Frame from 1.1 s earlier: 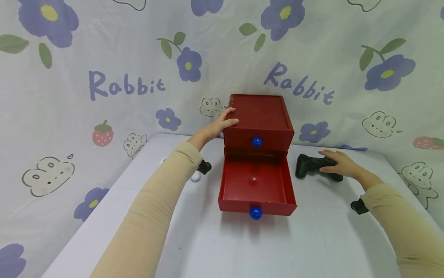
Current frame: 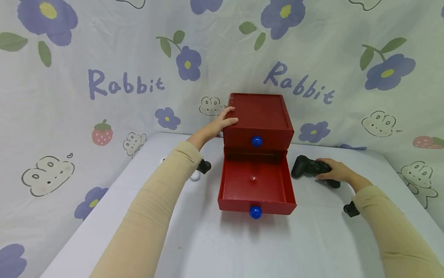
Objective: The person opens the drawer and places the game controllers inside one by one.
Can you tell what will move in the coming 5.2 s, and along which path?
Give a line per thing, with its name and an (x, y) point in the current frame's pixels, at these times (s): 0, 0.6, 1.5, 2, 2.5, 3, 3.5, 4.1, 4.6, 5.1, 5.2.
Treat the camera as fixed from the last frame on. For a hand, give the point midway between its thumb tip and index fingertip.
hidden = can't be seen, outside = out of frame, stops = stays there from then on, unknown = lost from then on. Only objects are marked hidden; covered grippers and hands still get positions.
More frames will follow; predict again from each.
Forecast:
black game controller: (316, 168) (317, 173) (326, 177) (334, 173) (335, 169) (327, 167) (313, 162) (292, 162) (277, 162) (263, 163) (261, 165)
right hand: (310, 169) (311, 175) (320, 179) (329, 175) (329, 171) (320, 169) (305, 164) (284, 163) (271, 165) (257, 166) (254, 168)

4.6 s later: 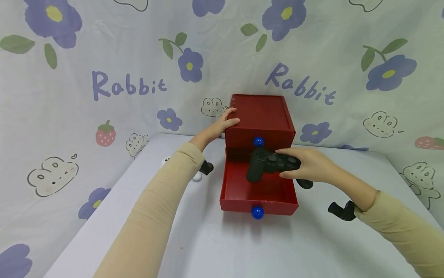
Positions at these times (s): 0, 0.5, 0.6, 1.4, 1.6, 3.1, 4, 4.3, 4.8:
black game controller: (279, 162) (264, 163) (262, 165) (255, 171) (254, 172) (256, 168) stops
right hand: (272, 165) (259, 166) (256, 168) (247, 174) (247, 174) (258, 200) (244, 220) (244, 220) (245, 214)

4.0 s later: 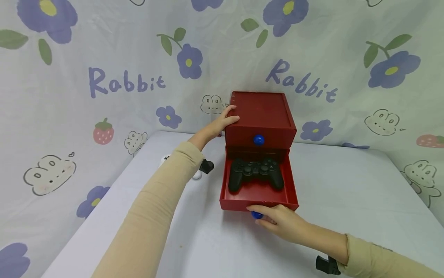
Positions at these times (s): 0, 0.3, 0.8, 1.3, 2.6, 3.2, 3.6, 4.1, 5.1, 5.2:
red drawer with blue knob: (258, 186) (258, 186) (259, 184) (259, 175) (259, 159) (258, 158) stops
right hand: (244, 220) (244, 219) (245, 213) (244, 200) (245, 172) (245, 164) (245, 161) (245, 160) (253, 154) (255, 148)

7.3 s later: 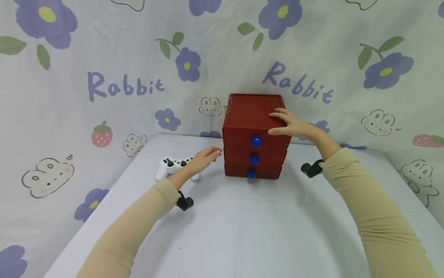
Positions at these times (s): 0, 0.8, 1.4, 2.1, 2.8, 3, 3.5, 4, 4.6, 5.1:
red drawer with blue knob: (253, 171) (253, 171) (253, 171) (252, 171) (253, 172) (253, 174) (253, 179) (252, 184) (254, 188) (255, 194)
left hand: (213, 150) (242, 181) (250, 178) (249, 176) (249, 179) (248, 184) (248, 193) (248, 203) (250, 212) (250, 223)

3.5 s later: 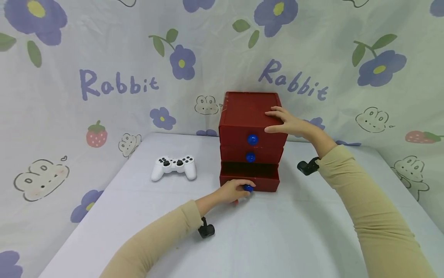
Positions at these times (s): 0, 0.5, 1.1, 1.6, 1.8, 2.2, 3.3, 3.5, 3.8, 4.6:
red drawer with blue knob: (250, 178) (249, 183) (251, 187) (252, 192) (252, 193) stops
left hand: (245, 192) (246, 201) (248, 211) (248, 222) (248, 223) (249, 223) (250, 229) (250, 228) (242, 217) (187, 156)

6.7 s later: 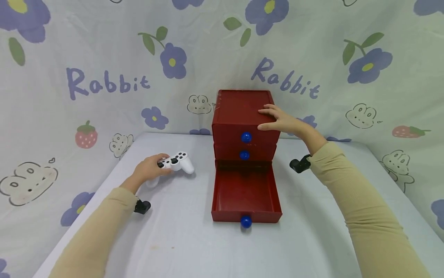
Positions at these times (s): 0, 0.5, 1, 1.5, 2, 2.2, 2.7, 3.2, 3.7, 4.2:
white game controller: (170, 164) (171, 158) (181, 157) (197, 164) (209, 167) (216, 169) (231, 174) (241, 180) (247, 188) (249, 194)
left hand: (162, 165) (164, 159) (174, 158) (190, 163) (203, 166) (209, 169) (224, 176) (234, 181) (240, 188) (243, 196)

